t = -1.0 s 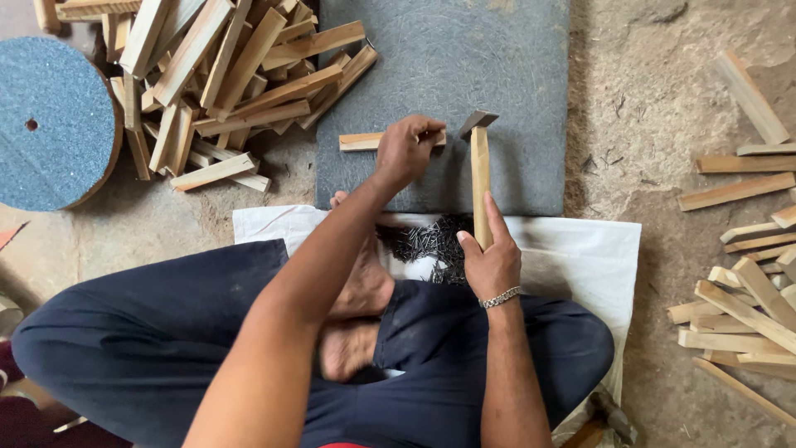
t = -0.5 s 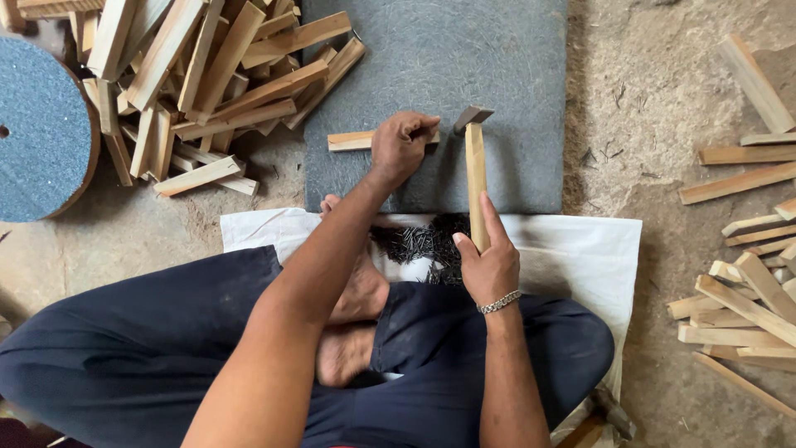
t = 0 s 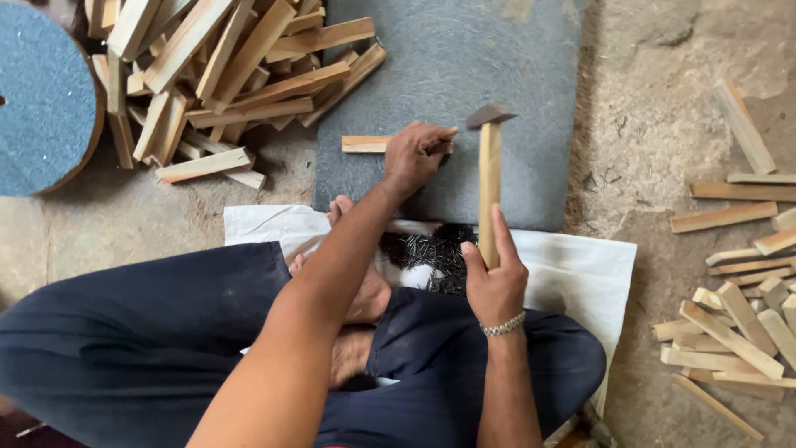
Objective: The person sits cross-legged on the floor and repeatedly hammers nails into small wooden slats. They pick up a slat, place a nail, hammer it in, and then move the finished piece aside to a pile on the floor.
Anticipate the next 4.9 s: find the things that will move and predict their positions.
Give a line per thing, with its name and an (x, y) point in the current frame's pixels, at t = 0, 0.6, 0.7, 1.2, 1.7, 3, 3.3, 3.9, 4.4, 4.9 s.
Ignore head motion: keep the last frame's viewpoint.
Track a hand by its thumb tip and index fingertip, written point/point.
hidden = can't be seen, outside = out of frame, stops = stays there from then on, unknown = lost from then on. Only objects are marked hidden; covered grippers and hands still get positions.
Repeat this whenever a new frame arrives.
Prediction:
wooden-handled hammer: (490, 177) (479, 181) (471, 185) (471, 195) (479, 205) (516, 192) (528, 192) (511, 186) (502, 191) (508, 222)
wooden slat with orange streak: (389, 144) (391, 150) (390, 144) (395, 150) (395, 148) (724, 376) (721, 385) (773, 356) (644, 378) (323, 130)
pale wooden slat: (731, 340) (731, 340) (731, 340) (731, 340) (731, 340) (731, 340) (731, 340) (744, 356) (656, 316) (656, 316)
tan wooden slat: (746, 319) (746, 319) (746, 319) (746, 319) (746, 319) (746, 319) (746, 319) (764, 319) (683, 323) (683, 323)
left hand: (449, 145)/(454, 125) (447, 151)/(440, 99) (447, 151)/(439, 97) (443, 158)/(441, 99) (439, 158)/(445, 117) (692, 379)/(692, 371) (681, 379)/(692, 380) (701, 369)/(706, 366) (584, 343)/(607, 338) (259, 160)/(261, 160)
right hand: (465, 244)/(497, 207) (455, 247)/(485, 212) (457, 247)/(485, 210) (459, 251)/(486, 212) (461, 263)/(492, 224) (482, 246)/(513, 214) (492, 248)/(526, 215) (477, 247)/(505, 208) (476, 252)/(507, 219) (477, 263)/(510, 229)

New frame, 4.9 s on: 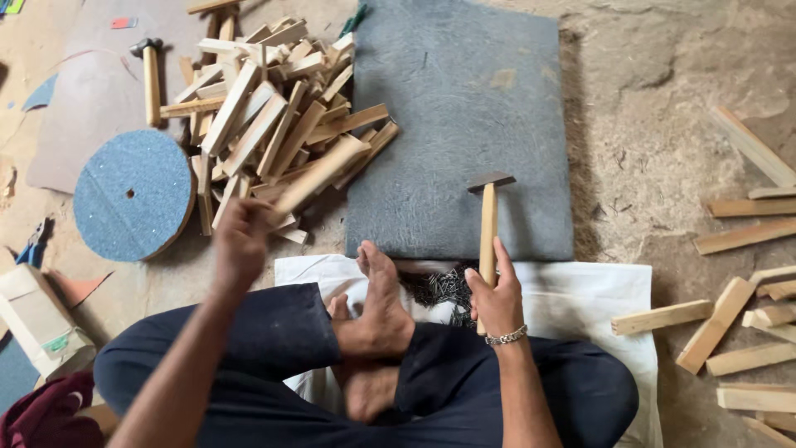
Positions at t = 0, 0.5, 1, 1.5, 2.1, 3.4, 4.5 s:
wooden-handled hammer: (489, 233) (465, 220) (486, 220) (472, 222) (507, 235) (484, 226) (490, 215)
wooden slat with orange streak: (313, 179) (234, 194) stops
pale wooden slat: (660, 317) (660, 317) (683, 308) (622, 269) (420, 213) (401, 199) (402, 194)
left hand: (267, 209)/(268, 209) (375, 214)/(370, 189) (643, 325)/(658, 306) (572, 268)/(586, 273) (397, 227)/(407, 215) (445, 289)/(446, 281) (447, 189)/(454, 178)
right hand: (466, 274)/(495, 240) (449, 274)/(478, 240) (463, 272)/(492, 239) (445, 277)/(470, 244) (479, 276)/(514, 242) (465, 274)/(491, 237) (472, 264)/(500, 229)

